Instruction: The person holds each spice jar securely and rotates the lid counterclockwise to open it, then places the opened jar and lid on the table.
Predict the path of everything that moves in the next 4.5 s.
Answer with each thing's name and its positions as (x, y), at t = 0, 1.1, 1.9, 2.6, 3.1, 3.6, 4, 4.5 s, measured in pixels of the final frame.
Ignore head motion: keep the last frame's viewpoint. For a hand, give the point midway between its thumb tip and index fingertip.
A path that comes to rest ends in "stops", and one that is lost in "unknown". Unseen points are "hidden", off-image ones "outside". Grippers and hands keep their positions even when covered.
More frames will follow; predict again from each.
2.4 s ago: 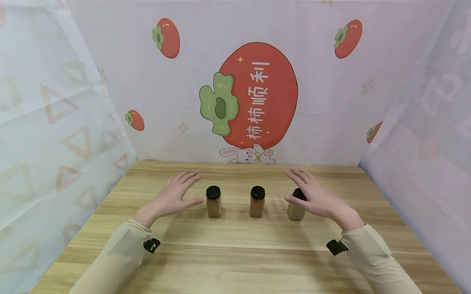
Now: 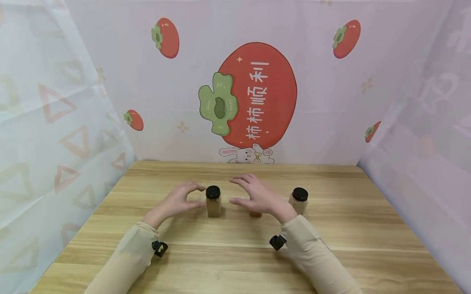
right hand: (230, 191) (216, 193) (212, 192) stops

